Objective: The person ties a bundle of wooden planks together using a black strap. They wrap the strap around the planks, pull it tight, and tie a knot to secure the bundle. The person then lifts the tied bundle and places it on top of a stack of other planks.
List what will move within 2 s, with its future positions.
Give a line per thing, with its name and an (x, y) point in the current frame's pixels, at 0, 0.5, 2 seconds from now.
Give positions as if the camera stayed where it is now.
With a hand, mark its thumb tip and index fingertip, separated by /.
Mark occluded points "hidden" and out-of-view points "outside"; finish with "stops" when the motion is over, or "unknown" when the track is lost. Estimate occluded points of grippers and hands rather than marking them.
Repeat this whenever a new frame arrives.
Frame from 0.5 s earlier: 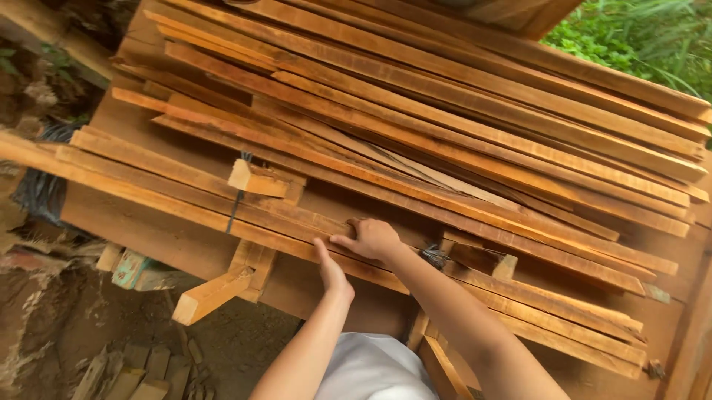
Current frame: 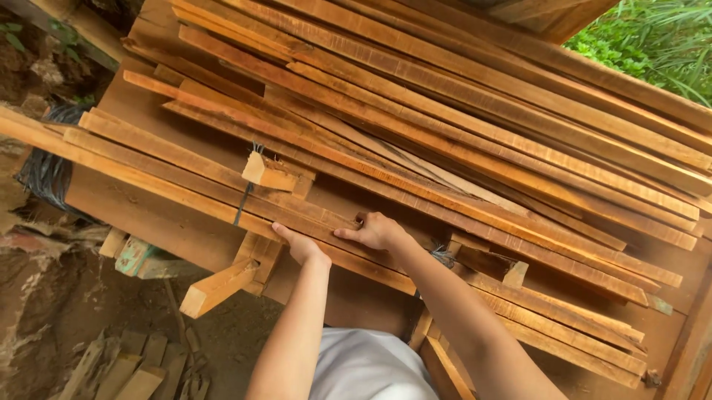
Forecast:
strapped bundle of wooden planks: (330, 237) (327, 238) (382, 369)
left hand: (270, 209)/(298, 230) (267, 213)/(287, 229) (272, 338)/(331, 304)
right hand: (336, 234)/(358, 225) (386, 258)/(405, 247) outside/(505, 396)

